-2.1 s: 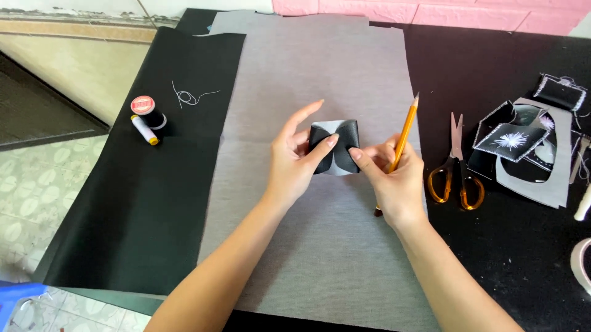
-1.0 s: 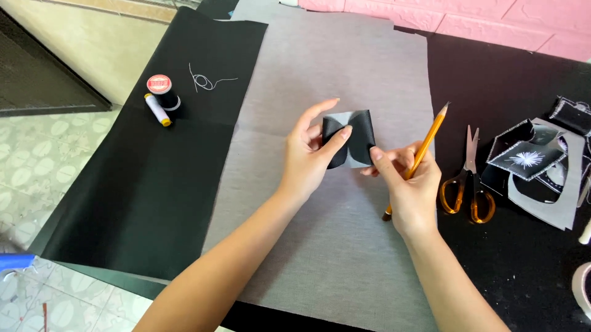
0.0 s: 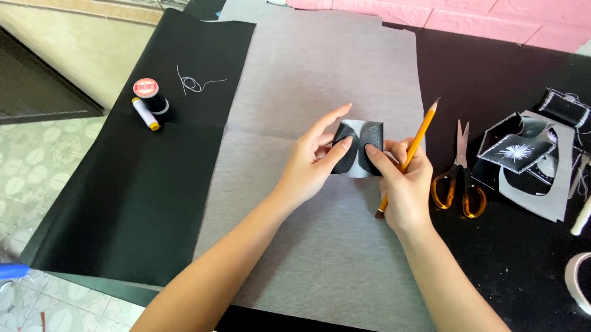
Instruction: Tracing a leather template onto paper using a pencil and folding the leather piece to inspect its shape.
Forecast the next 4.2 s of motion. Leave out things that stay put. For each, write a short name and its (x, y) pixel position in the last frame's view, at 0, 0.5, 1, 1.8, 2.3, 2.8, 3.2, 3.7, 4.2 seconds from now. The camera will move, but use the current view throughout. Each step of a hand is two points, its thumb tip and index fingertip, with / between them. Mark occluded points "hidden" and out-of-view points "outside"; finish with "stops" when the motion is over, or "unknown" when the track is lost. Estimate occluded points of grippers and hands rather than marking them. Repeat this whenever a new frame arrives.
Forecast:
rounded black leather piece with gray backing: (358, 148) (359, 148) (358, 148) (358, 150) (352, 147) (342, 157) (348, 153) stops
yellow pencil: (408, 158) (406, 158) (407, 157) (409, 157) (395, 160) (387, 164) (392, 163) stops
left hand: (350, 140)/(349, 105) (344, 139)/(347, 112) (348, 142)/(339, 104) (355, 148)/(345, 107) (348, 141)/(336, 106) (335, 126)/(336, 100) (316, 120)/(334, 108) (331, 118)/(350, 157) (345, 116)/(346, 159)
right hand: (369, 146)/(400, 162) (365, 147)/(395, 163) (366, 149)/(394, 164) (360, 152)/(396, 166) (350, 155)/(388, 171) (337, 166)/(381, 175) (346, 164)/(388, 173) stops

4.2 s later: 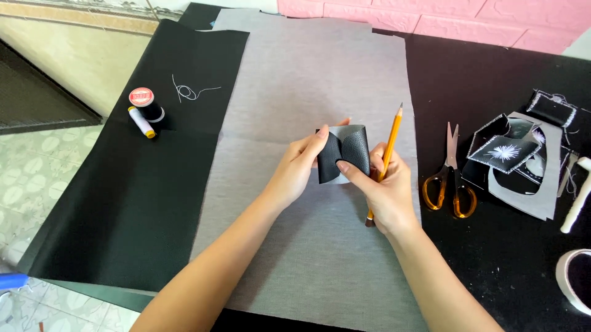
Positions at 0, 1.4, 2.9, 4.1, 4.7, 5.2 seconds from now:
rounded black leather piece with gray backing: (343, 154) (362, 141) (330, 132) (311, 157) (314, 161) (308, 151)
yellow pencil: (386, 163) (401, 161) (404, 163) (371, 173) (380, 167) (378, 167)
left hand: (335, 119)/(337, 161) (347, 148)/(346, 148) (297, 115)/(302, 110) (280, 107)/(333, 125) (310, 118)/(337, 135) (286, 111)/(303, 97)
right hand: (340, 164)/(381, 174) (365, 148)/(395, 168) (361, 148)/(389, 164) (334, 174)/(364, 181) (381, 145)/(367, 157) (347, 160)/(354, 157)

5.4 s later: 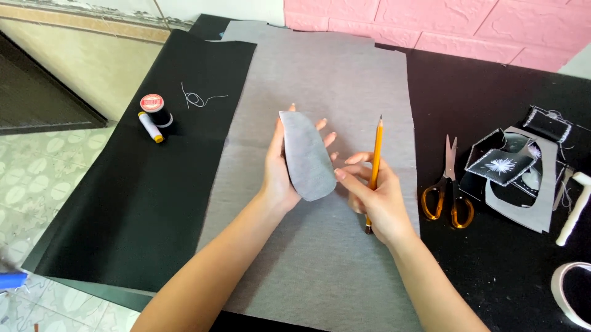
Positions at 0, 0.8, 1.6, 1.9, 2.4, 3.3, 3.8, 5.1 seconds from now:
rounded black leather piece with gray backing: (307, 156) (303, 155) (301, 154) (301, 155) (300, 161) (312, 167) (314, 172) (309, 231)
yellow pencil: (375, 173) (373, 178) (375, 175) (374, 176) (374, 176) (371, 181) (370, 181) (411, 173)
left hand: (280, 116)/(296, 104) (270, 117)/(281, 105) (261, 118)/(291, 101) (263, 118)/(289, 103) (261, 120)/(289, 107) (307, 134)/(326, 136) (320, 141)/(320, 136) (334, 224)/(343, 210)
right hand: (339, 171)/(350, 162) (333, 186)/(342, 159) (339, 179)/(346, 157) (339, 181)/(345, 157) (341, 180)/(345, 158) (367, 159)/(342, 173) (369, 158)/(342, 172) (425, 153)/(400, 174)

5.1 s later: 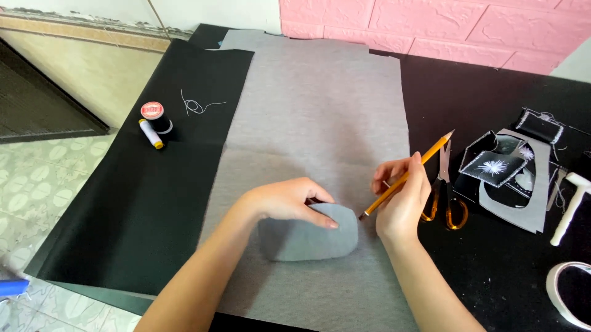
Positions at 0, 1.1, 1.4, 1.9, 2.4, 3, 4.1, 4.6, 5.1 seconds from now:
rounded black leather piece with gray backing: (307, 233) (322, 226) (322, 226) (317, 238) (327, 274) stops
left hand: (332, 226)/(341, 213) (338, 204)/(336, 196) (337, 206)/(337, 197) (347, 226)/(347, 219) (361, 260)/(360, 256) (363, 257)/(363, 251) (361, 257)/(362, 252) (361, 256)/(362, 251) (363, 252)/(364, 248)
right hand: (420, 155)/(395, 176) (427, 155)/(406, 183) (425, 155)/(405, 183) (425, 155)/(405, 183) (424, 156)/(404, 183) (423, 156)/(401, 180) stops

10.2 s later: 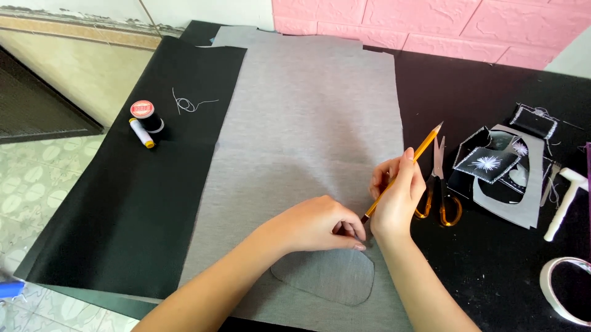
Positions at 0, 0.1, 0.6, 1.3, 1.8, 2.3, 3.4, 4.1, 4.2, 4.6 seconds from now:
rounded black leather piece with gray backing: (324, 273) (324, 273) (324, 273) (324, 272) (323, 273) (324, 274) (324, 269) (317, 228) (314, 223) (316, 204)
left hand: (357, 249)/(363, 239) (357, 249)/(363, 239) (357, 248)/(363, 238) (357, 247)/(363, 238) (357, 247)/(363, 239) (357, 248)/(364, 240) (357, 243)/(362, 238) (336, 192)/(339, 193) (332, 185)/(335, 188) (320, 166)/(322, 171)
right hand: (412, 152)/(393, 176) (412, 152)/(393, 176) (412, 152)/(392, 175) (412, 151)/(392, 176) (412, 152)/(392, 174) (412, 152)/(391, 174) (411, 152)/(390, 172) (422, 152)/(381, 150) (420, 152)/(381, 148) (415, 152)/(388, 153)

